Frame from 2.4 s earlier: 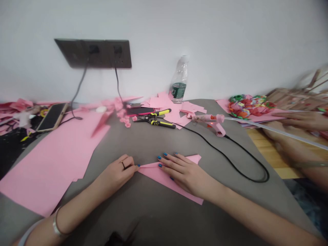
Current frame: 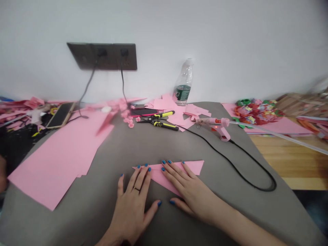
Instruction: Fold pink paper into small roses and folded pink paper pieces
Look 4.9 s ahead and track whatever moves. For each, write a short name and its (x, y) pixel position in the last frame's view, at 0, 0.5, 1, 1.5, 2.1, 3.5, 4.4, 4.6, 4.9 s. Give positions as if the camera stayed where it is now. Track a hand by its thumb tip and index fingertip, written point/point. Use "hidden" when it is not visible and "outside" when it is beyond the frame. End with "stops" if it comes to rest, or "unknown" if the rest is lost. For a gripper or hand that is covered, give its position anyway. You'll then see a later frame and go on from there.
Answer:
folded pink paper: (173, 176) (173, 176) (173, 177) (172, 177) (173, 176) (175, 178) (168, 174) (168, 170) (168, 170)
left hand: (150, 195)/(151, 173) (148, 195)/(151, 172) (147, 196)/(150, 173) (149, 197)/(149, 174) (148, 197)/(148, 174) (152, 183)/(158, 171) (154, 188)/(161, 173) (150, 178)/(158, 175) (149, 166)/(156, 169)
right hand: (171, 197)/(161, 172) (171, 195)/(160, 172) (171, 196)/(161, 172) (171, 196)/(161, 172) (175, 196)/(162, 171) (192, 194)/(184, 173) (171, 184)/(168, 180) (172, 178)/(172, 183) (173, 171)/(171, 171)

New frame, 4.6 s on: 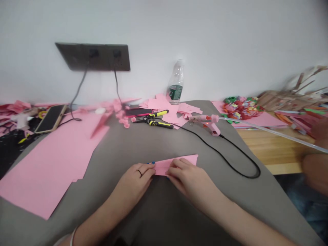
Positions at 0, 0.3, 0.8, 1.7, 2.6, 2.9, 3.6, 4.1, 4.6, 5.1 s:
left hand: (148, 176)/(156, 172) (147, 164)/(154, 167) (152, 185)/(153, 167) (134, 166)/(136, 170) (132, 165)/(132, 168) (133, 165)/(131, 161) (152, 197)/(152, 173) (151, 194)/(150, 169) (154, 190)/(151, 168) (160, 191)/(155, 167)
right hand: (169, 174)/(170, 179) (171, 167)/(168, 168) (173, 168)/(173, 170) (173, 170)/(173, 173) (174, 168)/(174, 170) (173, 167)/(173, 169) stops

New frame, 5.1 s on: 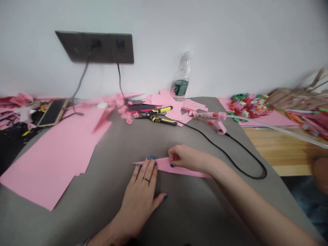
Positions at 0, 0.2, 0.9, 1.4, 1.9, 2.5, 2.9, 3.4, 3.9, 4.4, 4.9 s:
left hand: (162, 188)/(157, 164) (165, 196)/(159, 163) (165, 206)/(162, 164) (163, 201)/(162, 166) (165, 202)/(165, 166) (166, 196)/(166, 165) (166, 200)/(169, 166) (168, 194)/(166, 163) (148, 188)/(147, 165) (139, 163)/(136, 165) (137, 164)/(130, 164)
right hand: (175, 164)/(173, 166) (175, 163)/(173, 165) (176, 165)/(177, 167) (176, 164)/(173, 168) (158, 191)/(161, 164) (194, 192)/(189, 169) (191, 186)/(181, 165) (177, 190)/(174, 167) stops

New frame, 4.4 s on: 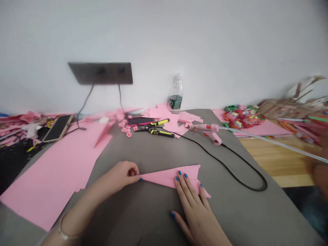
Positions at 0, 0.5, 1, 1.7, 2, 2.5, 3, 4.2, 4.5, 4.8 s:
left hand: (139, 177)/(136, 178) (137, 177)/(130, 178) (139, 175)/(131, 179) (142, 175)/(135, 177) (142, 174)/(134, 178) (155, 206)/(158, 182) (156, 208)/(156, 181) (132, 172)/(133, 175) stops
right hand: (177, 205)/(175, 180) (177, 205)/(175, 181) (176, 205)/(175, 180) (176, 205)/(175, 180) (177, 204)/(175, 179) (176, 205)/(175, 179) (167, 203)/(162, 179) (162, 200)/(155, 176) unknown

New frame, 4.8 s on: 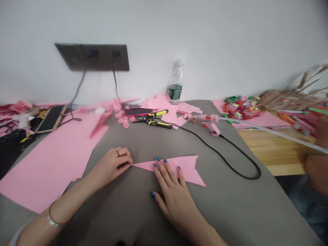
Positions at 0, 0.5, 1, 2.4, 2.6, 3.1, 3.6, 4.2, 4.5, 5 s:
left hand: (130, 161)/(130, 166) (123, 169)/(132, 164) (125, 177)/(134, 166) (150, 164)/(150, 168) (149, 165)/(154, 161) (150, 163)/(155, 165) (146, 163)/(154, 166) (153, 165)/(157, 170) (143, 165)/(149, 169) (134, 163)/(138, 168)
right hand: (159, 189)/(152, 166) (159, 189)/(152, 166) (159, 190)/(152, 167) (176, 166)/(168, 161) (168, 164)/(163, 159) (168, 163)/(166, 163) (171, 165)/(166, 165) (169, 166)/(168, 169) (174, 176)/(165, 171) (174, 174)/(165, 171)

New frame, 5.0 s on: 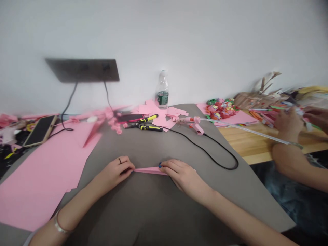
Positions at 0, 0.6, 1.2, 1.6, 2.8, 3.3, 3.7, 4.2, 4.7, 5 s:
folded pink paper: (161, 171) (159, 170) (161, 171) (160, 170) (160, 171) (160, 171) (161, 171) (159, 174) (162, 179) (165, 186)
left hand: (129, 168)/(134, 172) (133, 167)/(135, 172) (129, 170)/(137, 173) (128, 168)/(133, 170) (115, 180)/(127, 170) (114, 178)/(125, 171) (139, 171)/(138, 173) (147, 180)/(145, 186) (155, 183)/(149, 196) (156, 196)/(150, 202)
right hand: (167, 173)/(158, 171) (158, 166)/(153, 166) (161, 174)/(153, 168) (164, 173)/(153, 168) (162, 197)/(152, 171) (165, 197)/(153, 172) (166, 196)/(154, 174) (162, 173)/(155, 174) (158, 184)/(164, 188) (171, 193)/(170, 195)

